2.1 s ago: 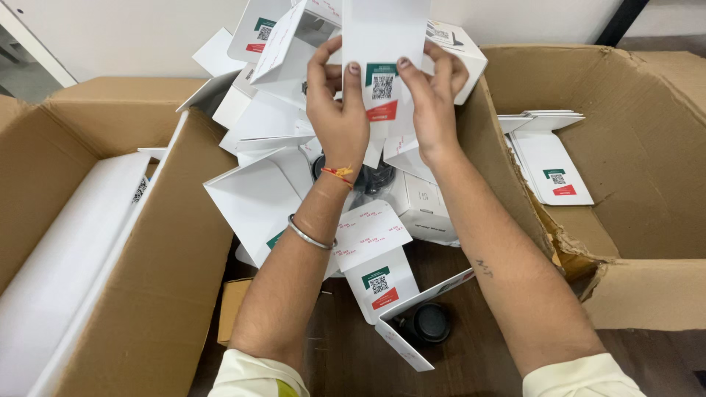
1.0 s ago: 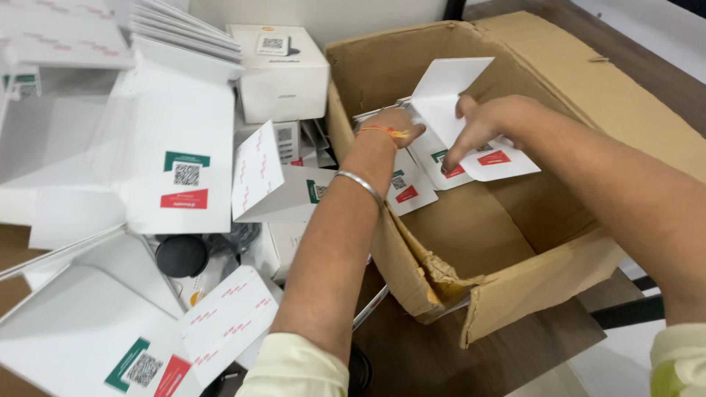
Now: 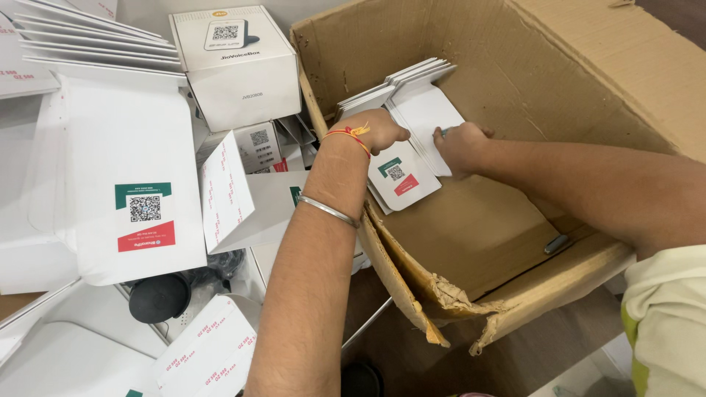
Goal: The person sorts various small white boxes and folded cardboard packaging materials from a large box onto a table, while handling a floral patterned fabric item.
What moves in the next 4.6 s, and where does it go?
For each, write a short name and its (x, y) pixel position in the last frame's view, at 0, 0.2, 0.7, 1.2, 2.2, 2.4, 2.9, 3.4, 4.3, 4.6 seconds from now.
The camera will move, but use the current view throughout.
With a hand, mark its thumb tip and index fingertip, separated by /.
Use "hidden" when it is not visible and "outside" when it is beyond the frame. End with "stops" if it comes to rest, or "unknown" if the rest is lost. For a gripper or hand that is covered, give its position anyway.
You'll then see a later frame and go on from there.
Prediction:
white folded QR code stand: (428, 119) (424, 121) (420, 139) stops
white folded QR code stand: (138, 176) (138, 176) (138, 176) (138, 176) (138, 176) (138, 176) (138, 176) (138, 176) (109, 181) (117, 178)
left hand: (408, 135)/(386, 141) (405, 135)/(383, 146) (403, 135)/(387, 141) (396, 125)/(391, 121) (27, 71)/(11, 52) (81, 109)/(27, 81) (189, 156)/(95, 122) (176, 163)/(107, 121) (191, 126)/(94, 86) (177, 107)/(100, 81)
right hand: (464, 169)/(439, 127) (463, 179)/(448, 144) (406, 208)/(382, 210) (418, 204)/(379, 177) (169, 117)/(159, 81) (178, 130)/(165, 96) (191, 140)/(181, 114) (189, 150)/(165, 115) (188, 123)/(178, 86) (179, 114)/(173, 87)

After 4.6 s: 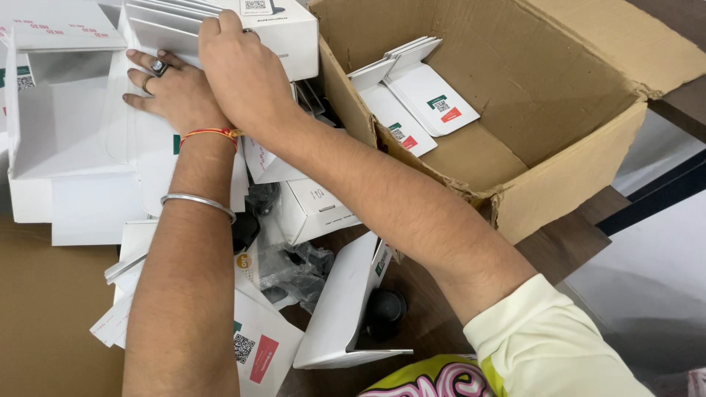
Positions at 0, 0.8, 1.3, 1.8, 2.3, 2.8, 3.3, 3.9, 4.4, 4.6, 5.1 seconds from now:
white folded QR code stand: (168, 127) (190, 104) (166, 39) outside (462, 69) (457, 117) (433, 91) (418, 108) stops
nested bunch of white QR code stands: (240, 336) (240, 336) (240, 336) (240, 336) (240, 336) (240, 336) (240, 336) (240, 336) (240, 336) (240, 336) (267, 388)
left hand: (210, 71)/(149, 48) (134, 18)/outside outside unknown
right hand: (222, 60)/(219, 34) (221, 1)/outside (174, 74)/outside (320, 55)/outside (447, 98)/(461, 47) (438, 141)/(458, 121) (455, 142)/(431, 112) (393, 95)/(393, 70) (243, 190)/(238, 154) (197, 300)/(182, 251) (268, 396)/(180, 368)

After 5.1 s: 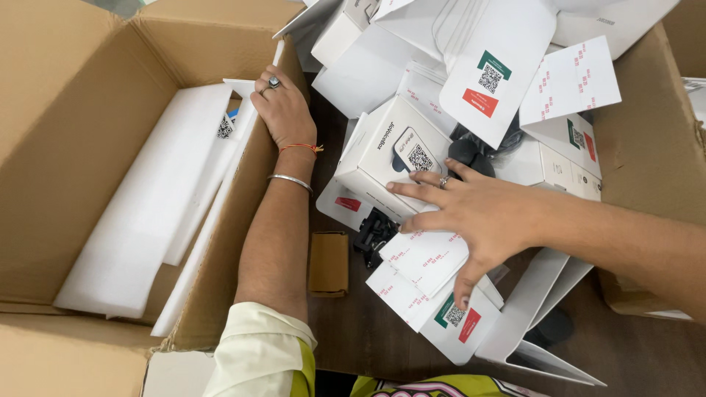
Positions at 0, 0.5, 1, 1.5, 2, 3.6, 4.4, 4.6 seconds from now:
white folded QR code stand: (502, 55) (502, 55) (502, 55) (502, 55) (502, 55) outside outside outside
nested bunch of white QR code stands: (441, 292) (460, 270) (473, 216) (514, 296) stops
left hand: (283, 100)/(263, 68) (287, 98)/(266, 67) (295, 101)/(267, 68) (425, 42)/(383, 7) (583, 145)/(621, 111) unknown
right hand: (462, 298)/(400, 231) (480, 228)/(438, 214) (519, 175)/(475, 156) (533, 201)/(535, 162) (632, 215)/(623, 171) outside outside outside

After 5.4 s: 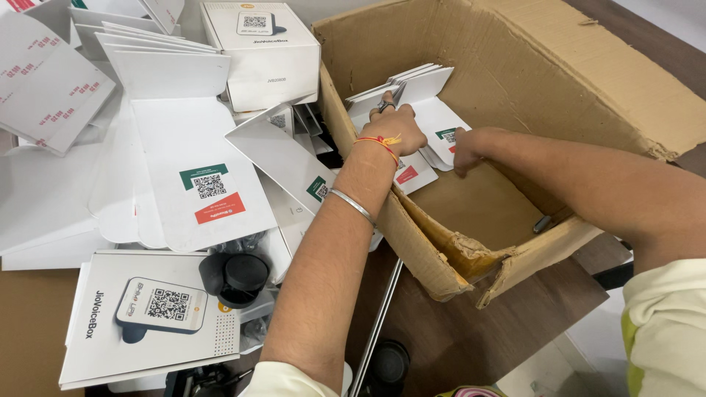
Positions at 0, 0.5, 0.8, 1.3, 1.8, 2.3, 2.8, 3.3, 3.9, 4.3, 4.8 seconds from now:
white folded QR code stand: (439, 124) (436, 127) (435, 128) (410, 173) (410, 173) (410, 173) (410, 173) (410, 173) (410, 173) hidden hidden
white folded QR code stand: (287, 163) (287, 163) (287, 163) (287, 163) (297, 197) (288, 199) (244, 174) (359, 53) (422, 164) (421, 139) (427, 135)
left hand: (415, 142)/(405, 113) (415, 141)/(404, 113) (414, 137)/(406, 115) (416, 90)/(426, 86) (249, 139)/(225, 113) (234, 152)/(229, 143) (157, 153)/(137, 128) (148, 138)/(115, 119) (208, 133)/(184, 126) (229, 132)/(203, 125) (233, 134)/(207, 126)
right hand: (461, 178)/(464, 132) (458, 185)/(458, 140) (460, 179)/(459, 144) (430, 124)/(440, 92) (318, 135)/(334, 113) (277, 215)/(299, 174) (270, 248)/(271, 154) (349, 61)/(402, 4) (399, 186)/(415, 148) (400, 178)/(408, 160) (398, 166)/(401, 154)

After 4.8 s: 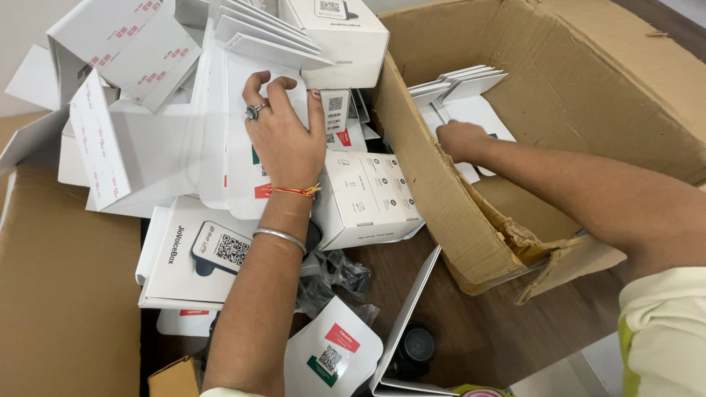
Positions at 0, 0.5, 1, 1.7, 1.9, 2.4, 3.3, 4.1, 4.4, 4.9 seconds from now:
white folded QR code stand: (477, 119) (432, 191) stops
white folded QR code stand: (408, 318) (408, 318) (396, 307) (326, 187) (329, 180) (361, 164) (321, 158) (313, 144) (312, 152) (315, 160)
white folded QR code stand: (403, 318) (403, 318) (388, 315) (324, 198) (327, 191) (380, 191) (337, 170) stops
floral patterned cloth: hidden hidden hidden (614, 348) (614, 348) (614, 348) (571, 320) (297, 213) (289, 183) (271, 126)
left hand: (314, 95)/(292, 86) (304, 104)/(286, 97) (284, 94)/(279, 89) (220, 128)/(266, 119) (275, 137)/(234, 98) (350, 144)/(302, 87) (292, 129)/(273, 106) (250, 113)/(243, 101) (221, 103)/(254, 106) (235, 104)/(259, 115)
right hand: (442, 151)/(446, 140) (411, 167)/(412, 141) (391, 326)/(385, 322) (333, 167)/(329, 150) (338, 159)/(335, 144) (378, 155)/(370, 127) (597, 222)/(597, 241) (298, 260)/(285, 208) (297, 195)/(276, 152) (273, 132)/(275, 105)

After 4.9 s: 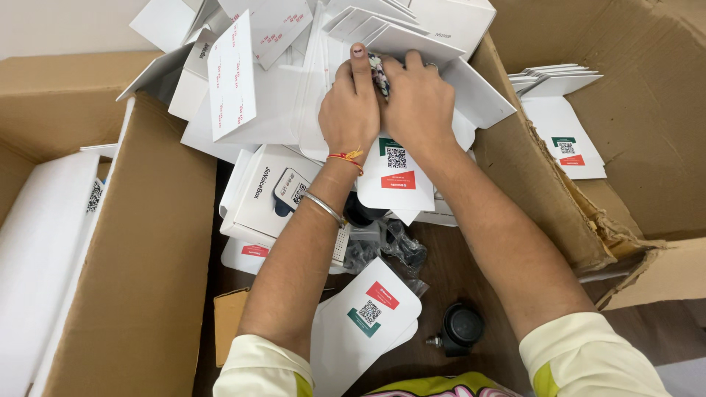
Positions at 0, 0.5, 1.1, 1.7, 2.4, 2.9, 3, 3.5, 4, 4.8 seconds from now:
white folded QR code stand: (395, 127) (392, 122) (395, 123) (382, 108) (473, 126) (491, 109) (526, 159) (427, 78) (386, 89) (439, 143)
floral patterned cloth: (381, 79) (401, 116) (422, 202) (465, 169) (587, 32) (383, 220) (406, 217) (424, 195) (482, 144) (516, 86)
left hand: (359, 50)/(366, 69) (371, 77)/(347, 60) (392, 92)/(354, 69) (355, 38)/(348, 38) (488, 37)/(511, 43) (323, 6)/outside (420, 22)/outside (442, 76)/(448, 23) (364, 47)/(412, 27) (449, 159)/(487, 111)
right hand: (378, 86)/(385, 60) (400, 146)/(407, 117) (428, 226)/(435, 202) (471, 171)/(485, 139) (520, 78)/(482, 59) (383, 232)/(397, 185) (408, 207)/(405, 175) (400, 184)/(424, 144) (487, 158)/(538, 122) (489, 3)/(489, 7)

